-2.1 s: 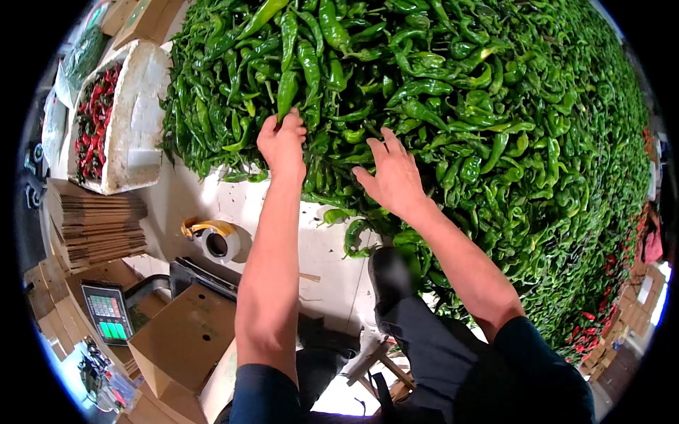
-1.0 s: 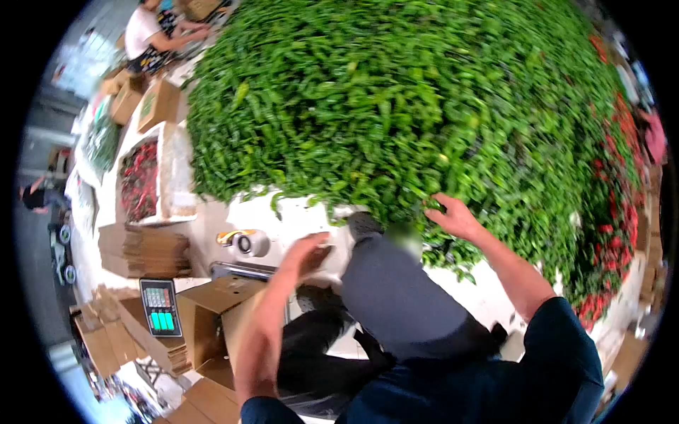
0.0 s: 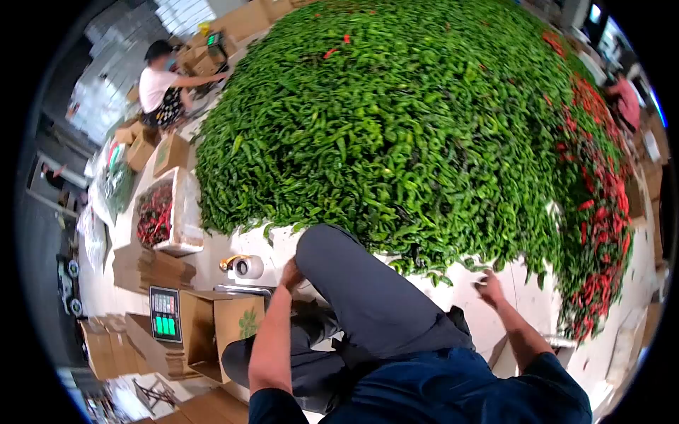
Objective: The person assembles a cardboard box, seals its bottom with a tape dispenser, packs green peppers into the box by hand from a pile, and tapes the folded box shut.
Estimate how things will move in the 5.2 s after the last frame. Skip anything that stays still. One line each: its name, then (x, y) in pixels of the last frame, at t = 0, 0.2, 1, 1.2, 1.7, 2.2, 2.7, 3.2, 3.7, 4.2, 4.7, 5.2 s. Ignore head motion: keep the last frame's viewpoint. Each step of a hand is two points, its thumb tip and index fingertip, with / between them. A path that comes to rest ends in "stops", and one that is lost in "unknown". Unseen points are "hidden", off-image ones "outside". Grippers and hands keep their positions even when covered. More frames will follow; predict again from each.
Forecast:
large bunch of green peppers: hidden hidden hidden hidden hidden hidden hidden (297, 182) (296, 183) (294, 207) (240, 198) (153, 325)
left hand: (310, 266)/(310, 259) (321, 266)/(318, 260) (278, 190)/(271, 202) (286, 184)/(278, 191) (298, 184)/(282, 183) (300, 185)/(286, 185) (295, 186)/(291, 189) (289, 187)/(297, 187) (292, 188)/(300, 186) (295, 215)/(303, 207) (241, 209)/(250, 194) (144, 328)/(146, 311)
right hand: (476, 287)/(484, 273) (402, 256)/(409, 229) (294, 131)/(296, 109) (297, 145)/(295, 122) (302, 142)/(301, 119) (302, 173)/(295, 157) (298, 164)/(300, 140) (296, 179)/(291, 155) (301, 186)/(295, 165) (298, 212)/(285, 188) (249, 205)/(230, 176) (153, 330)/(127, 303)

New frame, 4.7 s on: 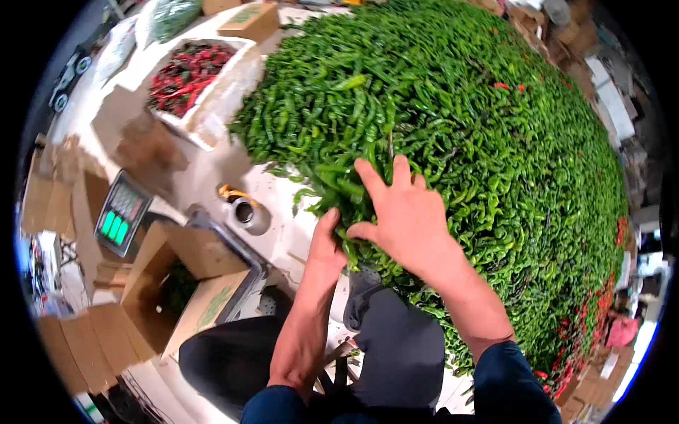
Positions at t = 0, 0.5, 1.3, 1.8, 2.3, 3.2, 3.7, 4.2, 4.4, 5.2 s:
large bunch of green peppers: (345, 196) (102, 311) hidden hidden hidden hidden hidden hidden hidden hidden
dark-tipped green pepper: hidden hidden (144, 271) (151, 262) (160, 270) hidden hidden hidden hidden hidden
small green pepper: hidden (254, 288) (254, 288) (254, 288) (254, 288) (298, 268) (302, 259) hidden hidden hidden
left hand: (333, 211)/(350, 186) (85, 305)/(94, 271) (138, 316)/(122, 299) (122, 343)/(117, 335) (130, 339)/(124, 329) (293, 275)/(294, 268) (302, 262)/(297, 254) (300, 198)/(297, 188) (303, 200)/(298, 192) (329, 188)/(323, 176)
right hand: (360, 230)/(368, 163) (104, 332)/(66, 267) (149, 259)/(127, 251) (137, 251)/(132, 227) (151, 254)/(144, 239) (323, 265)/(322, 263) (352, 237)/(350, 231) (338, 223)/(330, 211) (339, 226)/(331, 214) (349, 205)/(369, 180)

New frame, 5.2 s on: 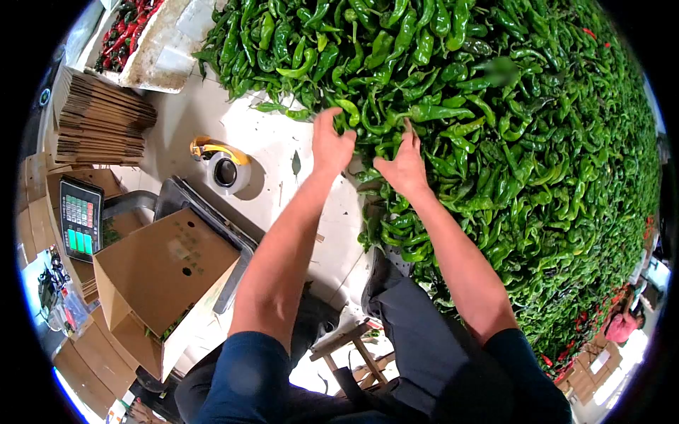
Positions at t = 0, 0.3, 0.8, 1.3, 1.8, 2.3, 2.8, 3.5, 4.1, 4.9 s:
bunch of green peppers: (373, 132) (380, 135) (379, 130) (382, 140) (377, 223) hidden (135, 353) hidden hidden hidden
left hand: (348, 131)/(337, 111) (373, 126)/(344, 108) (381, 136)/(366, 124) (366, 133)/(370, 130) (409, 290)/(347, 166) unknown
right hand: (380, 160)/(412, 120) (377, 161)/(405, 119) (374, 153)/(394, 110) (383, 166)/(392, 117) (392, 286)/(474, 203) unknown

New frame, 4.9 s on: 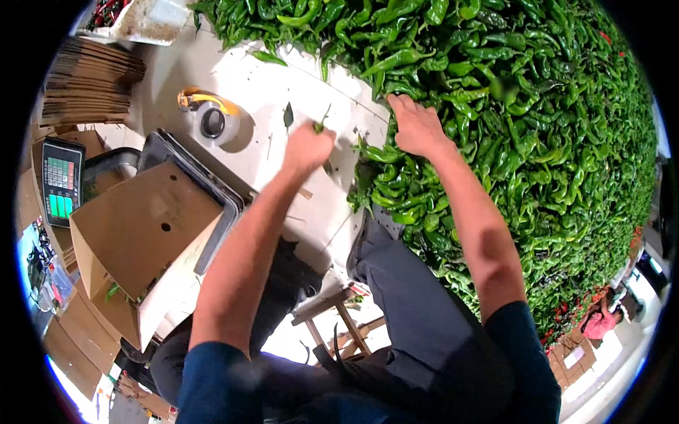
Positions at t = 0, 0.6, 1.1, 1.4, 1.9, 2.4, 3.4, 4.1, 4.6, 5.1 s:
bunch of green peppers: (384, 164) (373, 167) (388, 169) (369, 166) (70, 339) (114, 308) hidden hidden hidden hidden
handful of green peppers: hidden hidden hidden hidden hidden hidden hidden hidden (422, 195) (149, 297)
left hand: (327, 136)/(320, 127) (369, 175)/(359, 164) (387, 188)/(377, 157) (343, 187)/(347, 121) (75, 371)/(50, 323) (99, 328)/(93, 316) (117, 323)/(109, 311) outside outside outside
right hand: (404, 128)/(394, 99) (369, 176)/(371, 152) (386, 179)/(384, 158) (335, 166)/(354, 137) unknown

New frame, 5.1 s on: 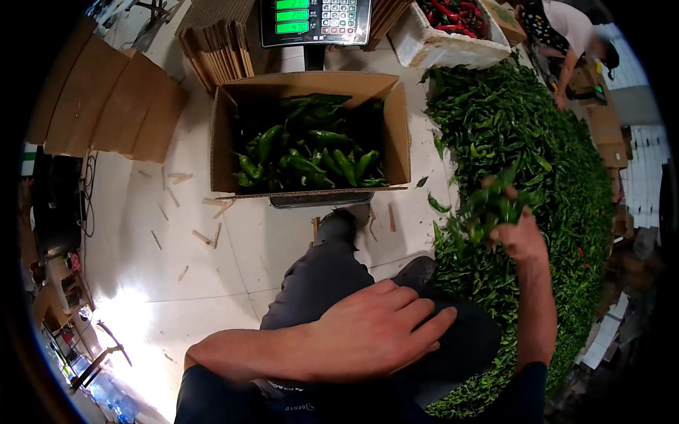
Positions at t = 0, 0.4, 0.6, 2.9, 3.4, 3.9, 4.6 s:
handful of green peppers: (490, 209) (357, 120) (345, 141) hidden hidden hidden hidden
handful of green peppers: hidden hidden hidden hidden hidden (498, 124) (410, 89)
right hand: (493, 231)/(482, 181) (391, 105)/(395, 87) (466, 105)/(463, 96) unknown

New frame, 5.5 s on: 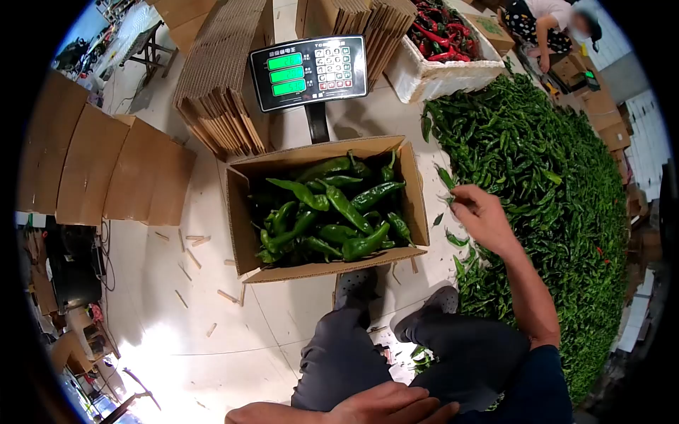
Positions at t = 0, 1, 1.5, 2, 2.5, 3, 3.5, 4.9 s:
a few green peppers: hidden hidden (313, 197) (320, 182) (502, 147) hidden hidden hidden
left hand: outside/(457, 408) (464, 415)/(476, 394) outside outside outside outside (220, 278)/(202, 243) (244, 238)/(243, 212)
right hand: (454, 210)/(452, 198) (410, 238)/(390, 177) (342, 212)/(307, 187) (342, 197)/(324, 172) (505, 173)/(500, 151) (543, 283)/(547, 267) (419, 201)/(432, 177) (419, 198)/(411, 164)

